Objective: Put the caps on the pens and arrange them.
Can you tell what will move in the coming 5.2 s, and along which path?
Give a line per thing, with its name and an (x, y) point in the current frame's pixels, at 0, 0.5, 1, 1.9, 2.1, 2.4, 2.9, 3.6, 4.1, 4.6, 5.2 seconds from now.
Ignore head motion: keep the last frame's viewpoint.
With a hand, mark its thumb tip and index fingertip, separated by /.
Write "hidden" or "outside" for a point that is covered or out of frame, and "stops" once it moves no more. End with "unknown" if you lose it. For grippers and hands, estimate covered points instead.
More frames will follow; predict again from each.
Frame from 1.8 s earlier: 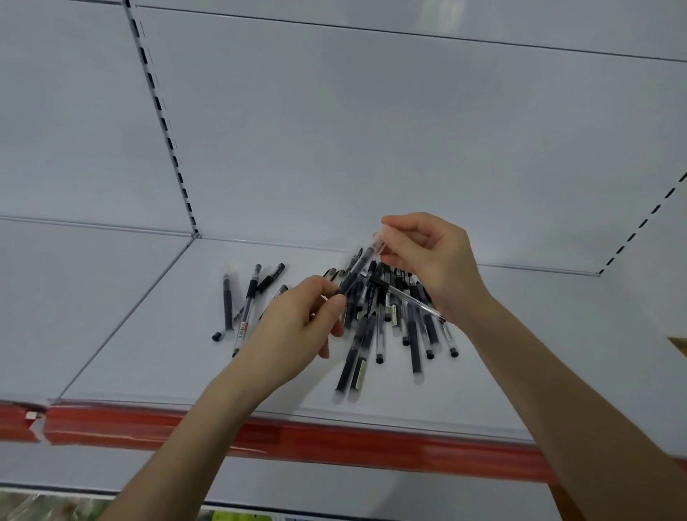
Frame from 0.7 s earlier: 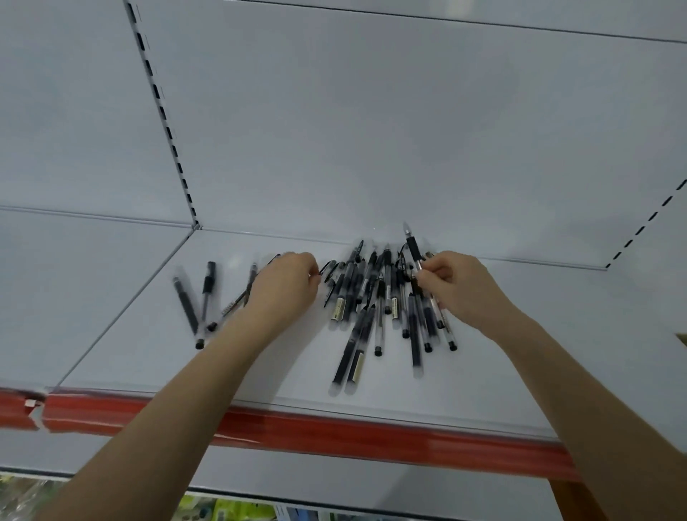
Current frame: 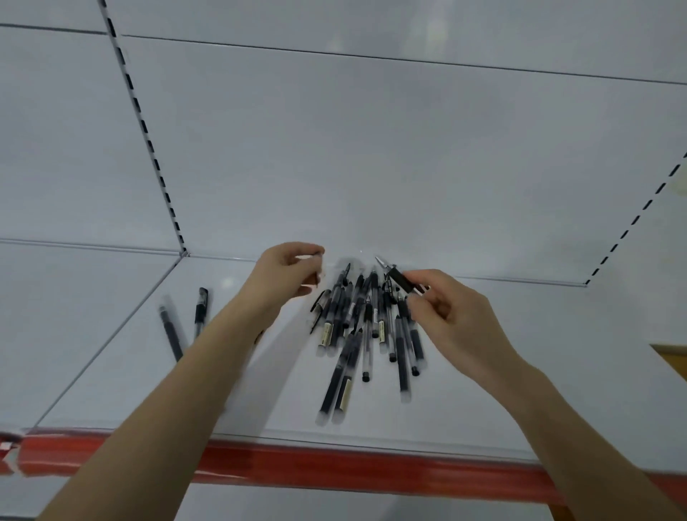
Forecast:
clear pen with black grip: (416, 291) (366, 304) (354, 319) (215, 379) (259, 382) stops
pen cap with black clip: (320, 266) (318, 265) (337, 274) (302, 315) (295, 323) (295, 323) (295, 323) (295, 323) (295, 323) (295, 323) hidden
clear pen with black grip: hidden hidden hidden (381, 339) (378, 339) (404, 343) (404, 296) (365, 292) (369, 303) (236, 339) hidden
pen cap with black clip: hidden hidden hidden (317, 300) (317, 300) (323, 295) (318, 265) (320, 254) (331, 257) (264, 288) hidden
left hand: (318, 258)/(326, 251) (313, 244)/(320, 238) (333, 256)/(337, 257) (271, 290)/(268, 282) (295, 288)/(294, 288) (324, 287)/(317, 290) (322, 259)/(324, 259) (313, 239)/(319, 235) (334, 249)/(335, 246) (265, 285)/(266, 274) (338, 306)/(312, 314)
right hand: (407, 292)/(398, 281) (368, 302)/(350, 284) (367, 304)/(353, 311) (387, 348)/(389, 339) (373, 345)/(389, 357) (403, 345)/(405, 353) (409, 309)/(404, 315) (369, 307)/(359, 307) (365, 310)/(357, 322) (347, 328)/(357, 336) (389, 302)/(394, 303)

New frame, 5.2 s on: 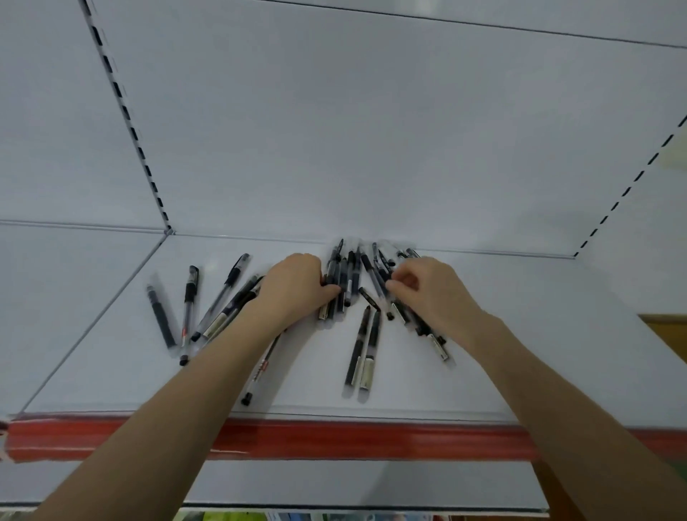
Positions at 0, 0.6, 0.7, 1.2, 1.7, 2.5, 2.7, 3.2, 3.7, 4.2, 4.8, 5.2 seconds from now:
gel pen with frosted barrel: (325, 295) (325, 255) (323, 246) (328, 250) (329, 264) (331, 263) (335, 266) (352, 273) (301, 283) (281, 308) (260, 337) (260, 337)
translucent pen cap: hidden (391, 229) (389, 222) (400, 208) (387, 229) (401, 214) (397, 224) (399, 234) (333, 251) (316, 271) (296, 296) (296, 296)
pen cap with black clip: (369, 299) (369, 299) (369, 299) (369, 299) (369, 299) (369, 299) (369, 299) (369, 299) (369, 299) (364, 294) (446, 258) (492, 288)
left hand: (334, 282)/(309, 290) (324, 262)/(320, 266) (321, 257)/(317, 259) (323, 263)/(324, 267) (326, 277)/(326, 284) (323, 275)/(329, 282) (328, 277)/(333, 284) (342, 286)/(347, 294) (298, 282)/(298, 286) (247, 295)/(236, 296) (362, 303)/(353, 312) (448, 316)/(410, 309)
right hand: (386, 277)/(391, 278) (394, 231)/(394, 224) (396, 223)/(392, 212) (406, 207)/(390, 193) (391, 226)/(375, 216) (397, 216)/(393, 196) (395, 224)/(392, 217) (379, 246)/(381, 237) (377, 263)/(378, 261) (365, 290)/(374, 293) (436, 253)/(441, 249) (481, 280)/(487, 278)

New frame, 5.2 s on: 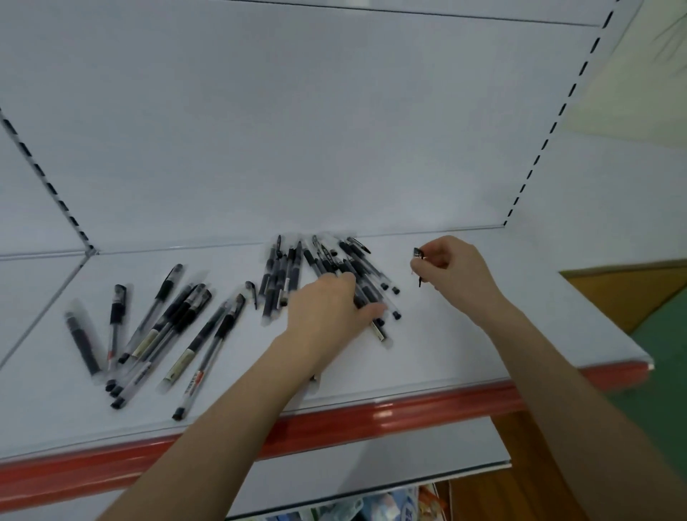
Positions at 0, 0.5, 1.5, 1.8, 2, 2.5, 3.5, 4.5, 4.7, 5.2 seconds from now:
pen cap with black clip: (419, 264) (407, 267) (393, 250) (329, 228) (301, 232) (327, 185) (286, 220) (195, 281) (198, 287) hidden
clear pen with black grip: hidden hidden (333, 269) (319, 265) (306, 270) (288, 272) (273, 274) (181, 310) (193, 305) hidden
gel pen with frosted barrel: hidden hidden (322, 329) (322, 329) (322, 329) (322, 329) (322, 329) (321, 329) (340, 323) (382, 286)
left hand: (383, 297)/(348, 295) (373, 307)/(346, 295) (324, 293)/(309, 319) (308, 303)/(300, 325) (302, 300)/(304, 296) (279, 288)/(289, 276) (270, 281)/(283, 270) (177, 303)/(172, 302) (197, 291)/(193, 292) (287, 251)/(293, 258)
right hand: (412, 258)/(417, 255) (401, 263)/(405, 258) (387, 248)/(390, 245) (337, 215)/(333, 216) (311, 221)/(309, 218) (334, 182)/(339, 164) (305, 216)/(299, 197) (302, 334)/(325, 321) (332, 324)/(338, 316) (377, 284)/(373, 285)

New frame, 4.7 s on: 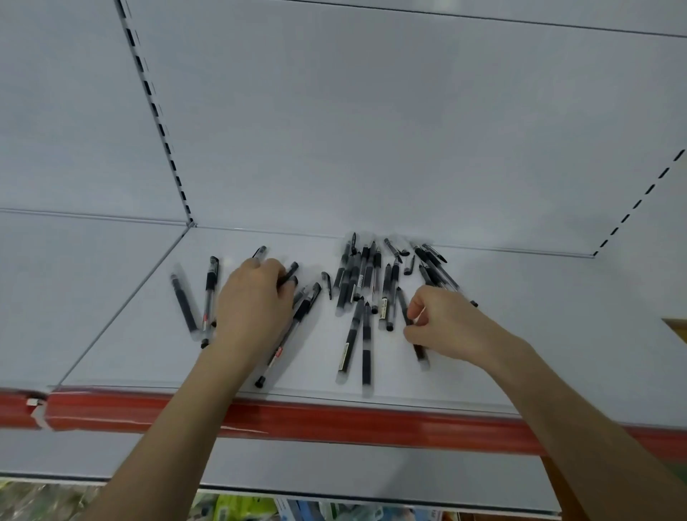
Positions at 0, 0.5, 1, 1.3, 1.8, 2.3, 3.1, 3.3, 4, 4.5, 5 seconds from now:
gel pen with frosted barrel: (412, 328) (463, 298) (482, 305) (480, 307) (479, 299) (482, 301) (492, 308) (491, 288) (438, 268) (427, 266) (293, 306)
translucent pen cap: hidden hidden hidden hidden hidden hidden (416, 231) (418, 214) (395, 210) (401, 217) (295, 248)
left hand: (284, 273)/(278, 273) (368, 249)/(371, 256) (401, 240)/(404, 238) (409, 249)/(408, 244) (403, 262)/(402, 251) (395, 260)/(397, 255) (415, 231)/(415, 229) (419, 194)/(426, 197) (392, 195)/(393, 186) (395, 207)/(403, 198) (302, 243)/(302, 228)
right hand: (404, 327)/(410, 321) (457, 295)/(453, 296) (473, 302)/(474, 305) (472, 300)/(469, 302) (469, 295)/(471, 298) (471, 297)/(472, 302) (480, 306)/(481, 309) (479, 290)/(476, 292) (425, 278)/(421, 292) (415, 271)/(411, 290) (391, 295)/(392, 310)

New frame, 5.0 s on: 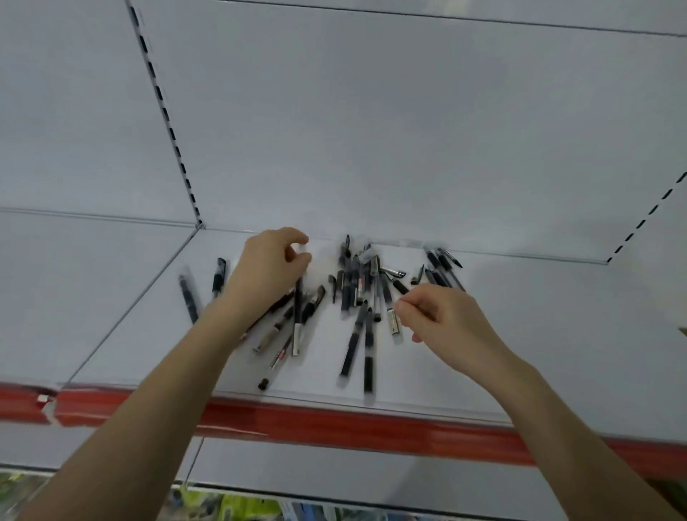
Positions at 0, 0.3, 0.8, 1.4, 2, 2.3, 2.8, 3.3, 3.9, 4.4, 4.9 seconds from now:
gel pen with frosted barrel: (297, 309) (271, 321) hidden hidden hidden hidden hidden hidden hidden hidden hidden
pen cap with black clip: (333, 287) (333, 287) (334, 287) (345, 278) (358, 268) (364, 274) (363, 278) (357, 260) (364, 230) (369, 245) (333, 250)
clear pen with black grip: hidden hidden hidden hidden hidden hidden (446, 299) (435, 280) (425, 288) (414, 293) (334, 306)
left hand: (307, 246)/(308, 232) (292, 263)/(286, 249) (331, 270)/(318, 273) (328, 272)/(328, 269) (361, 269)/(364, 261) (367, 277)/(371, 271) (366, 281)/(368, 274) (360, 263)/(361, 258) (349, 214)/(351, 213) (369, 237)/(366, 232) (338, 255)/(336, 230)
right hand: (396, 300)/(397, 315) (376, 307)/(382, 317) (355, 326)/(380, 324) (425, 295)/(428, 303) (446, 279)/(446, 289) (437, 289)/(445, 297) (433, 295)/(432, 292) (436, 282)/(436, 292) (422, 300)/(418, 297) (404, 295)/(395, 299) (394, 306)/(388, 323)

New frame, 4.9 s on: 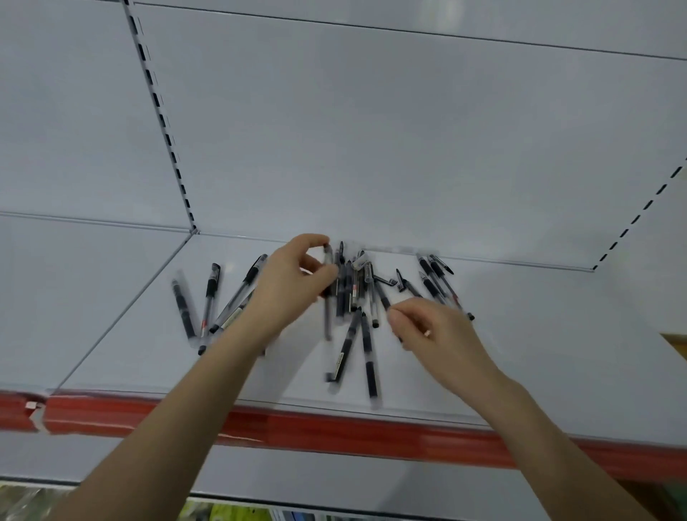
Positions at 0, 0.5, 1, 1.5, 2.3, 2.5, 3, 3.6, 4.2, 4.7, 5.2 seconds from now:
clear pen with black grip: (327, 312) (265, 330) hidden hidden hidden hidden hidden hidden hidden hidden hidden
pen cap with black clip: (399, 280) (399, 280) (390, 278) (415, 255) (453, 216) (432, 213) (422, 219) (388, 240) hidden hidden hidden
clear pen with black grip: (372, 295) (372, 295) (372, 295) (377, 292) (377, 255) (361, 255) (367, 258) (348, 275) (272, 295) hidden hidden
pen cap with black clip: (385, 280) (385, 280) (385, 280) (385, 280) (385, 280) (385, 280) (385, 280) (385, 280) (390, 272) (403, 255) (435, 254)
clear pen with black grip: hidden hidden hidden hidden hidden hidden hidden hidden (351, 284) (358, 271) (362, 261)
left hand: (332, 261)/(330, 236) (307, 271)/(302, 254) (335, 287)/(331, 290) (370, 278)/(358, 283) (374, 264)/(375, 261) (357, 264)/(359, 261) (364, 266)/(368, 263) (350, 281)/(347, 283) (279, 284)/(267, 277) (347, 268)/(345, 277) (358, 264)/(356, 269)
right hand: (387, 311)/(381, 328) (416, 296)/(418, 306) (393, 282)/(398, 276) (420, 260)/(417, 259) (459, 227)/(455, 215) (445, 217)/(435, 204) (424, 220)/(418, 210) (394, 234)/(388, 224) (408, 266)/(404, 270) (415, 254)/(409, 254) (443, 250)/(435, 250)

